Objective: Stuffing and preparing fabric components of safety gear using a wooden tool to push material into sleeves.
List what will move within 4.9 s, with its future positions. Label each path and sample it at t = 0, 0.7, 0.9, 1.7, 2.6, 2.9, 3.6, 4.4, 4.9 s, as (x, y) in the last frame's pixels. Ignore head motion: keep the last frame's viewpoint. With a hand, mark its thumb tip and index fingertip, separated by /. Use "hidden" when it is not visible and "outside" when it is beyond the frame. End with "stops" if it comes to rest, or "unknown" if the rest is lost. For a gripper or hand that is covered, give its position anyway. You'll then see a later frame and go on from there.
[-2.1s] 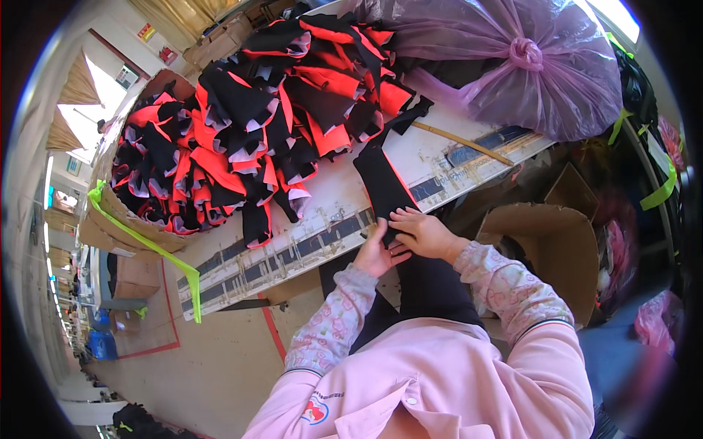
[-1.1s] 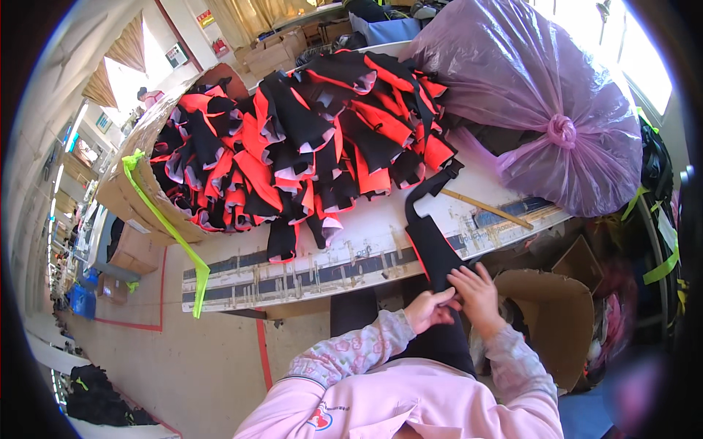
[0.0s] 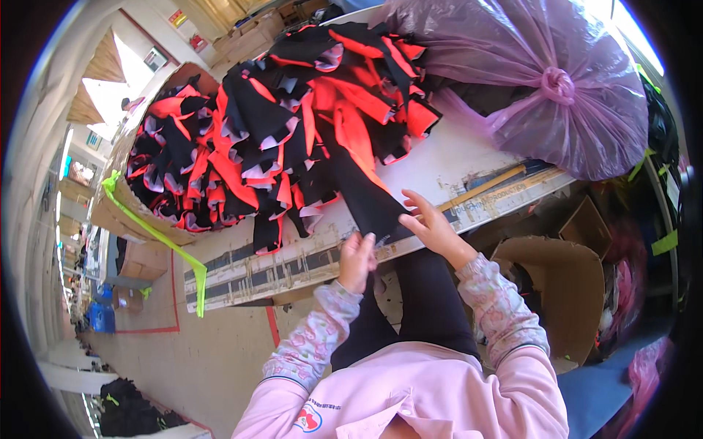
black and neon-red zippered sleeve with buckle strap: (365, 187) (501, 83) (512, 71) (389, 244) (386, 242) (379, 245) (395, 240) (394, 233) (396, 230)
left hand: (372, 236)/(372, 242) (364, 187)/(355, 155) (360, 178)/(347, 158) (391, 288)/(394, 267) (379, 271)/(376, 274) (366, 274)/(368, 274) (400, 267)/(406, 257) (401, 260)/(409, 252) (403, 262)/(408, 250)
right hand: (405, 217)/(409, 195) (441, 73)/(430, 63) (522, 6)/(497, 5) (399, 241)/(408, 228) (396, 233)/(403, 216) (390, 233)/(399, 220) (384, 176)/(386, 142) (376, 237)/(378, 205) (473, 188)/(457, 169)

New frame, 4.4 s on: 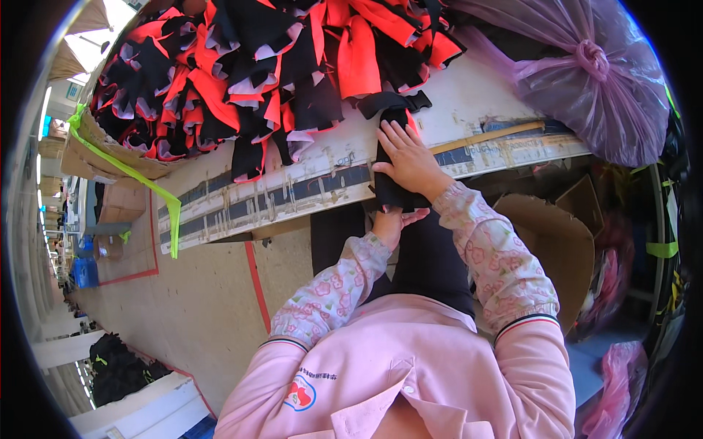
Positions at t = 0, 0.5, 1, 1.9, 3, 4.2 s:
black and neon-red zippered sleeve with buckle strap: (398, 165) (399, 162) (408, 161) (412, 160) (421, 166) (423, 158)
wooden stick: (488, 136) (488, 136) (487, 143) (486, 240) (449, 236) hidden
left hand: (402, 196)/(411, 189) (404, 198)/(411, 186) (414, 199)/(421, 185) (419, 191)/(430, 189) (427, 210)/(429, 201) (427, 197)/(430, 195)
right hand: (377, 167)/(382, 131) (492, 130)/(478, 106) (532, 153)/(530, 147) (530, 279)/(520, 279) (462, 264)/(455, 271) unknown

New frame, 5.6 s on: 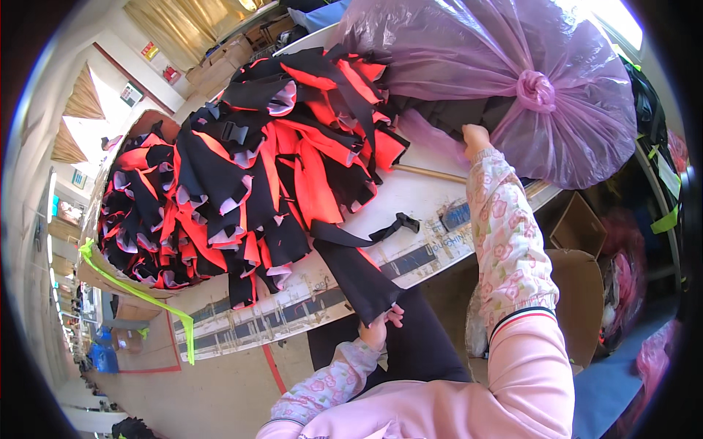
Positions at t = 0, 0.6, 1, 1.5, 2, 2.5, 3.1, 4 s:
black and neon-red zippered sleeve with buckle strap: (360, 279) (362, 279) (372, 280) (385, 284) (395, 275) (394, 268) (389, 267) (393, 262)
gray foam pad: (467, 119) (471, 192) (416, 380) (402, 379) (405, 341) (397, 332) (392, 315) (395, 317)
left hand: (385, 305)/(394, 306) (381, 305)/(397, 304) (389, 304)/(403, 296) (404, 314)/(418, 305) (401, 302)/(416, 295) (406, 310)/(411, 300) (409, 302)/(413, 293) (410, 308)/(408, 293)
right hand: (461, 119)/(462, 120) (508, 213)/(511, 203) (460, 407)/(436, 401) (437, 406)/(406, 406) (428, 353)/(409, 333) (419, 338)/(405, 318) (407, 320)/(400, 310) (407, 318)/(404, 312)

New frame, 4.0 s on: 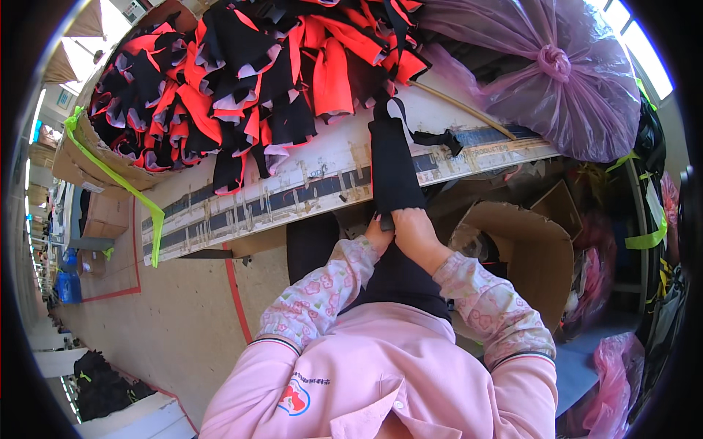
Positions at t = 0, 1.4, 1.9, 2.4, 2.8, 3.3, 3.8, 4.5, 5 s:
black and neon-red zippered sleeve with buckle strap: (393, 167) (390, 170) (380, 168) (377, 157) (374, 161) (376, 161) (375, 160) (381, 174) (383, 169)
left hand: (401, 219)/(400, 204) (393, 219)/(396, 206) (378, 209)/(385, 202) (386, 198)/(392, 203) (381, 195)/(387, 201) (388, 198)/(394, 208) (373, 203)/(386, 202) (391, 217)/(394, 222) (394, 216)/(397, 218)
right hand: (399, 225)/(397, 218) (376, 223)/(382, 225) (377, 215)/(369, 201) (378, 205)/(379, 207) (405, 199)/(396, 167) (404, 195)/(391, 176) (398, 205)/(388, 183) (348, 178)/(358, 142) (373, 198)/(374, 164)

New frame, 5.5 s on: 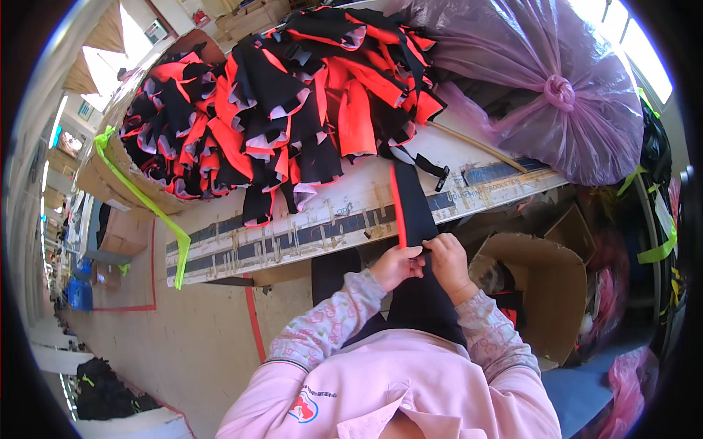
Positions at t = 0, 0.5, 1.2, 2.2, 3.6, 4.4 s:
black and neon-red zippered sleeve with buckle strap: (412, 206) (446, 236) (431, 247) (382, 203) (407, 219) (404, 214)
wooden stick: (479, 145) (479, 145) (479, 145) (481, 230) (473, 248) (508, 162)
left hand: (412, 245)/(419, 254) (405, 210)/(428, 192) (412, 226)/(423, 212) (320, 178)/(330, 166) (367, 193)/(373, 177) (342, 197)/(345, 175)
right hand: (434, 254)/(431, 248) (466, 277)/(471, 260) (467, 273)/(463, 262) (529, 263)/(528, 270) (477, 250)/(475, 249) (488, 247)/(488, 244)

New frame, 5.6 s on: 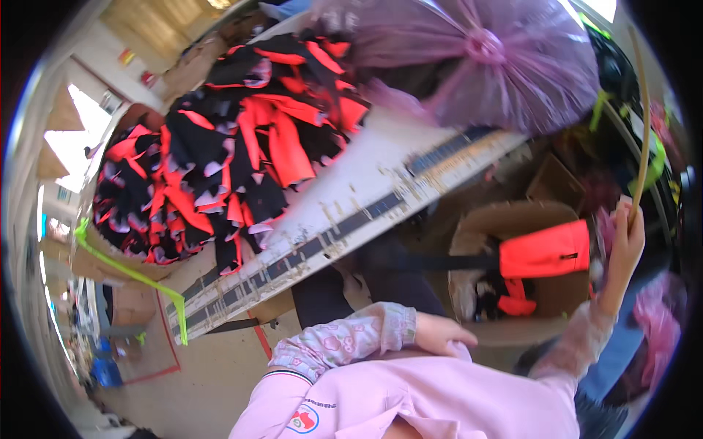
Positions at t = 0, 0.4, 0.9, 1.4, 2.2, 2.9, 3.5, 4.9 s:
black and neon-red zippered sleeve with buckle strap: (544, 250) (522, 251) (496, 251) stops
wooden stick: (644, 121) (413, 144) (413, 137) stops
black and neon-red fabric sleeve with strap: (288, 150) (288, 150) (294, 161) (306, 160) (303, 107) (374, 224) (360, 224) (353, 217)
left hand: (455, 363)/(476, 340) (307, 185)/(288, 169) (301, 194)/(307, 190) (281, 119)/(289, 128) (347, 168)/(340, 149) (362, 213)/(370, 208) (361, 253)/(368, 250) (366, 242)/(373, 237)
right hand: (622, 204)/(619, 202) (447, 176)/(450, 167) (377, 186)/(377, 174) (375, 180)/(376, 174) (273, 158)/(248, 131) (382, 222)/(382, 192) (373, 220)/(367, 197) (390, 247)/(363, 221)

